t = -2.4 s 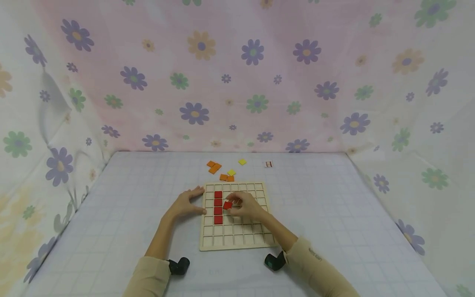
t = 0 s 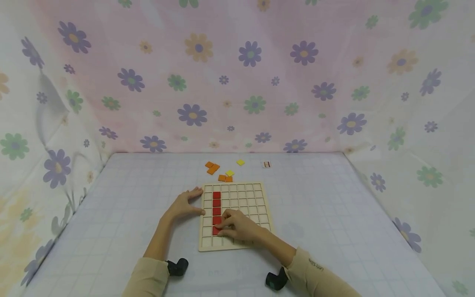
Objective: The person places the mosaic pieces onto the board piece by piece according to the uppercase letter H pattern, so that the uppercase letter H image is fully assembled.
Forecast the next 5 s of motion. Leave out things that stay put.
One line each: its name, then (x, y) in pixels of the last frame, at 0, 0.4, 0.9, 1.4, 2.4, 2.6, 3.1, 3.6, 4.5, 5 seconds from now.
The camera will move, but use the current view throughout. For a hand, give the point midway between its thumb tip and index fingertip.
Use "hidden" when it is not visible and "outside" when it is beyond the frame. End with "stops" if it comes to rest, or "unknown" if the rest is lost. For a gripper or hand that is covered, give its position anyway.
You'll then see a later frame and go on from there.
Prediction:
right hand: (220, 233) (222, 232) (221, 232) (221, 227) (237, 170) (234, 171) (231, 172) (232, 172) (235, 174) (238, 173)

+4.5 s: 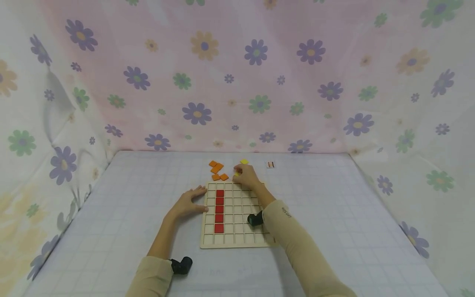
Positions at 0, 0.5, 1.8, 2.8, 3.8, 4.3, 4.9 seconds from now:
yellow square tile: (236, 175) (239, 174) (229, 212) stops
right hand: (238, 173) (242, 173) (230, 212) (230, 210) (229, 209) (231, 207) (231, 203)

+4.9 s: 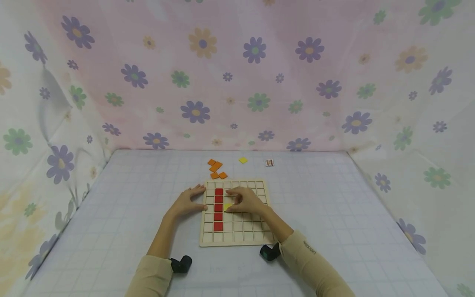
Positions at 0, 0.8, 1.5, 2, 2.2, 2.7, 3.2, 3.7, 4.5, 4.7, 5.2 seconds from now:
yellow square tile: (243, 161) (243, 161) (243, 161) (243, 161) (242, 160) (242, 160) (242, 164) (242, 168) (234, 200) stops
right hand: (230, 202) (227, 198) (236, 179) (244, 161) (244, 160) (246, 160) (246, 162) (246, 169) (237, 201) stops

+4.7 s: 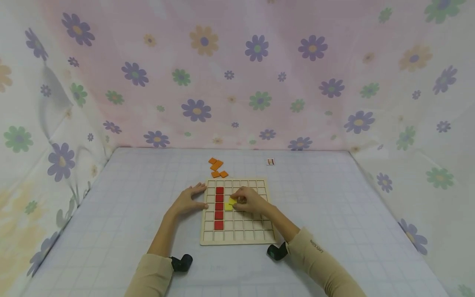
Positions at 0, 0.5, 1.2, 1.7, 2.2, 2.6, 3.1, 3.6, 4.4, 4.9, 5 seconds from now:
orange square tile: (224, 174) (224, 174) (224, 174) (224, 174) (224, 174) (224, 174) (224, 174) (227, 171) (238, 170) (243, 186) (243, 190)
right hand: (236, 203) (237, 204) (241, 204) (239, 208) (235, 207) (233, 206) (231, 174) (230, 172) (241, 171) (248, 188) (248, 191)

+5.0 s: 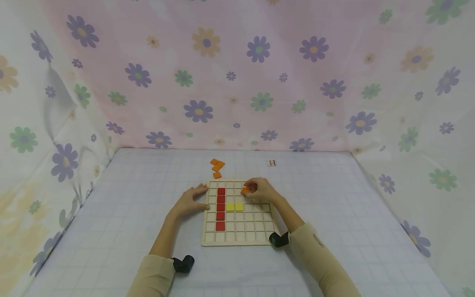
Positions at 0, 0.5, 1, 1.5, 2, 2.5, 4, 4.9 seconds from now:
orange square tile: (217, 175) (217, 175) (217, 175) (217, 175) (217, 175) (217, 175) (240, 173) (250, 199)
right hand: (249, 192) (250, 194) (250, 193) (249, 193) (247, 189) (227, 172) (244, 174) (254, 199)

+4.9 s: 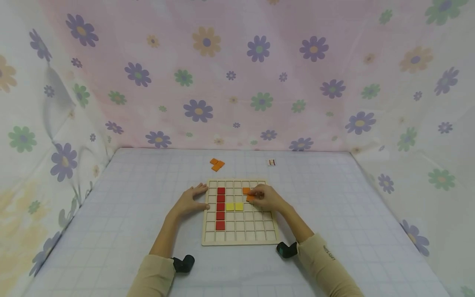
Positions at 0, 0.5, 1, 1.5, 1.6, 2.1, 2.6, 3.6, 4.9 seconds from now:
orange square tile: (216, 167) (216, 167) (216, 167) (216, 167) (216, 167) (216, 167) (215, 168) (224, 172) (247, 190)
right hand: (254, 199) (251, 200) (251, 190) (232, 172) (229, 171) (218, 170) (218, 169) (227, 172) (252, 192)

